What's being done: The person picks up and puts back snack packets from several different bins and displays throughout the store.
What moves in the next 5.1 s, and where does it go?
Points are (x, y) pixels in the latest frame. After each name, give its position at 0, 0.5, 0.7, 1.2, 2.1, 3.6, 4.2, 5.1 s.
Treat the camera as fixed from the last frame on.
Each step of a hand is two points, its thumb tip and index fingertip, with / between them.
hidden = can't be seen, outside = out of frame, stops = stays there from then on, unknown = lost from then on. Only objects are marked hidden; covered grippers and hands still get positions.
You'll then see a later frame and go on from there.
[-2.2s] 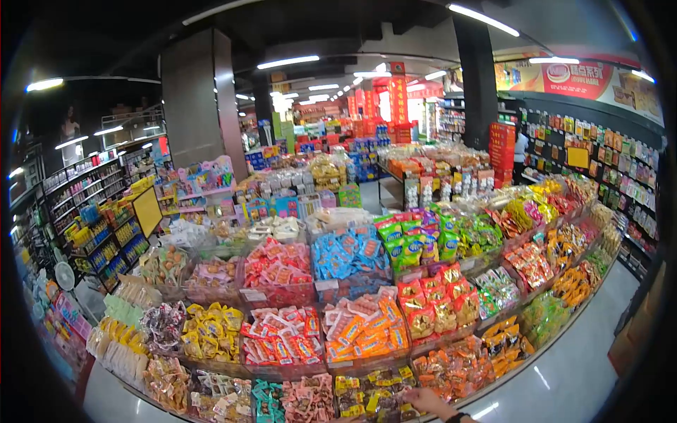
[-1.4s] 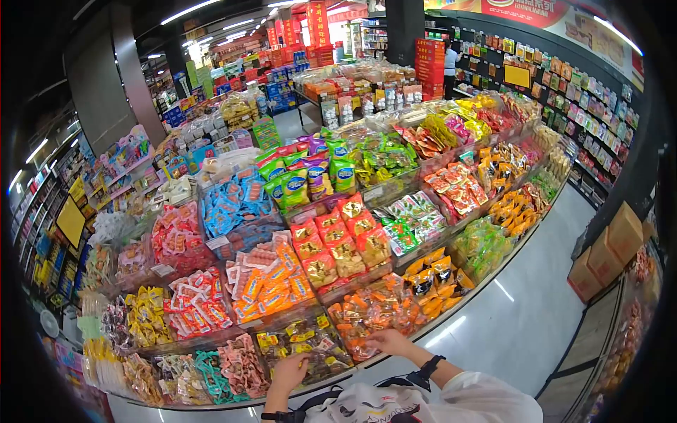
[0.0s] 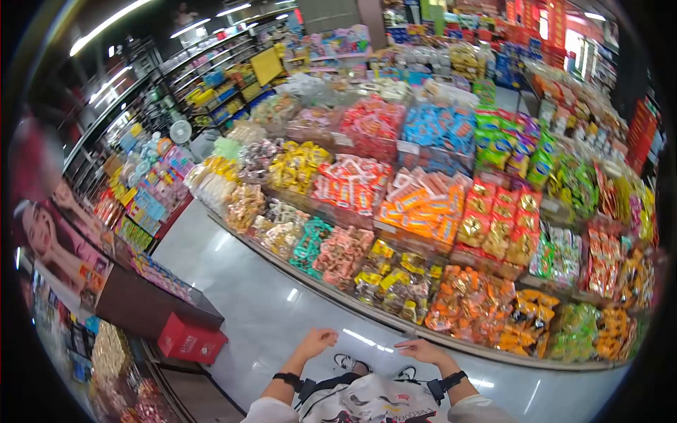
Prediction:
left hand: (336, 337)/(337, 336) (312, 344)/(317, 342) (299, 348)/(306, 351) (258, 349)/(264, 354) (215, 321)/(220, 324) (196, 268)/(204, 266) (192, 259)/(199, 262) (198, 258)/(206, 259)
right hand: (399, 353)/(395, 347) (332, 317)/(334, 315) (332, 334)/(336, 337) (289, 341)/(292, 339) (224, 284)/(228, 289) (245, 285)/(254, 291) (243, 283)/(253, 290) (241, 278)/(250, 284)

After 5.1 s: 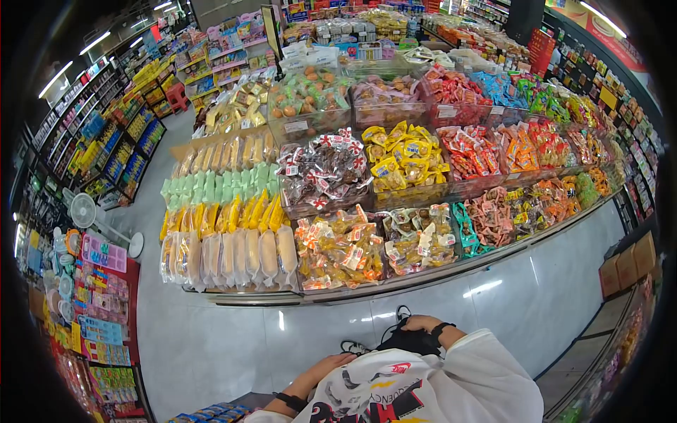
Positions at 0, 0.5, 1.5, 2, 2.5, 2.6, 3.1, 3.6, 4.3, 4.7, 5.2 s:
yellow snack packet: (389, 176) (389, 176) (385, 174) (391, 182) (369, 210) (369, 209) (385, 173) (387, 179) (387, 179) hidden hidden
left hand: (346, 365)/(355, 355) (355, 338)/(355, 339) (387, 250)/(385, 247) (366, 211)/(366, 202) (360, 207)/(357, 205) (359, 209)/(357, 207) (346, 203)/(353, 204) (349, 214)/(356, 216) (270, 294)/(278, 292) (207, 350)/(213, 347) (178, 372)/(183, 368)
right hand: (400, 330)/(405, 328) (403, 301)/(401, 302) (393, 184)/(401, 161) (394, 186)/(387, 178) (377, 211)/(374, 203) (376, 208)/(373, 200) (388, 177)/(399, 162) (402, 179)/(403, 174) (322, 263)/(324, 264) (153, 373)/(152, 371) (117, 362)/(115, 357)

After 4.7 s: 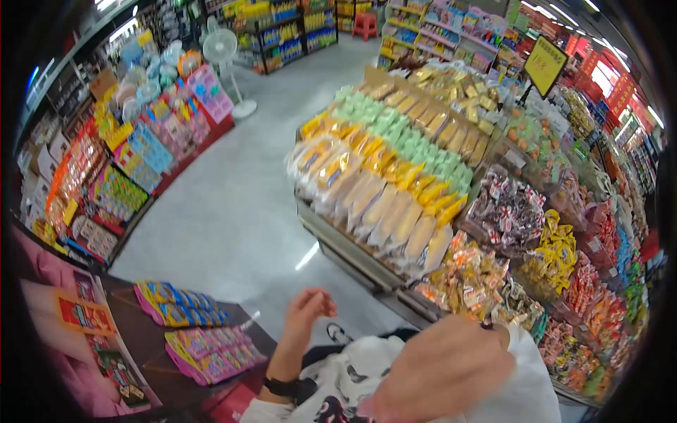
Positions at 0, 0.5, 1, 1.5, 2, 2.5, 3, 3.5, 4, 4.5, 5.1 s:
left hand: (320, 296)/(329, 296) (244, 283)/(254, 283) (229, 174)/(235, 179) (257, 133)/(261, 138) (228, 99)/(231, 104) (242, 80)/(244, 84) (293, 51)/(294, 56) (338, 55)/(337, 59) (348, 56)/(347, 61) (336, 76)/(344, 81) (333, 82)/(339, 87)
right hand: (389, 376)/(380, 368) (226, 278)/(225, 266) (302, 166)/(302, 155) (305, 144)/(309, 142) (252, 105)/(261, 105) (271, 91)/(279, 93) (316, 77)/(325, 76) (334, 86)/(345, 84) (331, 81)/(336, 83) (332, 97)/(339, 101) (334, 97)/(341, 100)

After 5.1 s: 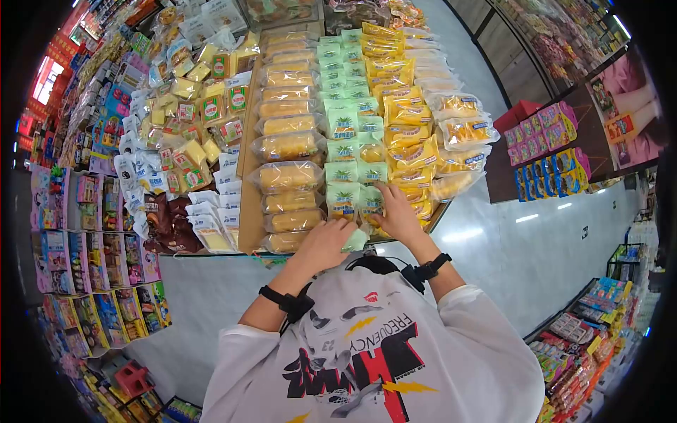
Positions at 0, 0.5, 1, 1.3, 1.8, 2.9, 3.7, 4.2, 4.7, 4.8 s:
light green cake packet: (354, 239) (357, 233) (356, 229) (350, 225) (345, 227) (345, 227) hidden hidden hidden hidden
left hand: (345, 252)/(354, 224) (347, 245)/(357, 219) (349, 241)/(358, 216) (338, 238)/(343, 219) (307, 242)/(307, 226) (266, 238)/(254, 219) (239, 326)/(231, 318) (199, 361)/(194, 354) (172, 338)/(171, 330) (165, 328)/(164, 321)
right hand: (374, 216)/(378, 193) (378, 214)/(378, 193) (380, 211)/(380, 192) (381, 209)/(381, 190) (380, 207)/(381, 189) (380, 192)/(383, 189) (287, 241)/(303, 239) (193, 299)/(195, 293) (168, 247)/(166, 232) (160, 230)/(158, 213)

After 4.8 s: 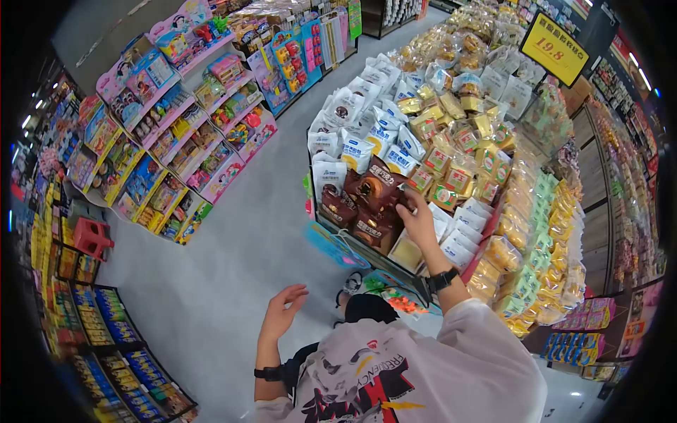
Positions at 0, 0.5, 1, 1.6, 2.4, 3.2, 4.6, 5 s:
brown chocolate cake packet: (376, 187) (372, 187) (383, 182) (336, 186) (344, 182) (364, 176) (373, 182) (373, 182)
white and blue yogurt cake packet: (400, 162) (400, 162) (400, 162) (400, 162) (400, 162) (400, 162) (422, 118) (415, 132)
left hand: (304, 298)/(303, 288) (322, 226)/(326, 210) (323, 211)/(338, 199) (318, 205)/(332, 199) (327, 203)/(342, 188) (351, 174)/(370, 153) (333, 179)/(340, 174) (335, 182)/(342, 178)
right hand: (398, 209)/(407, 194) (385, 186)/(398, 180) (396, 184)/(406, 175) (340, 180)/(339, 168) (368, 220)/(377, 208) (368, 215)/(379, 207) (431, 117)/(437, 111) (426, 122)/(427, 118)

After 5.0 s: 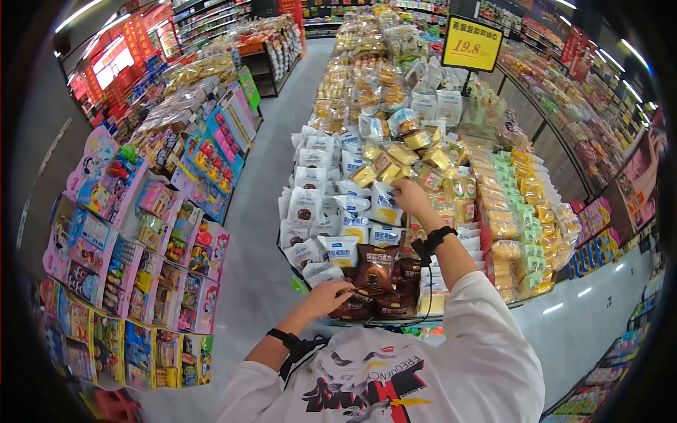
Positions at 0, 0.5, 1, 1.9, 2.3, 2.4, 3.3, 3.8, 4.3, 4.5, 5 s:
left hand: (350, 296)/(352, 288) (349, 295)/(349, 288) (352, 295)/(353, 286) (324, 306)/(324, 299) (335, 307)/(338, 301) (344, 305)/(348, 300) (218, 341)/(221, 335) (189, 282)/(194, 281) (173, 225)/(178, 225) (171, 201)/(176, 201) (188, 145)/(194, 146)
right hand: (396, 192)/(393, 186) (394, 203)/(389, 199) (385, 219)/(383, 214) (341, 305)/(336, 303) (342, 321)/(336, 318) (361, 325)/(357, 321) (236, 331)/(236, 329) (203, 256)/(207, 257) (180, 197)/(182, 200) (185, 179)/(187, 181) (200, 136)/(202, 136)

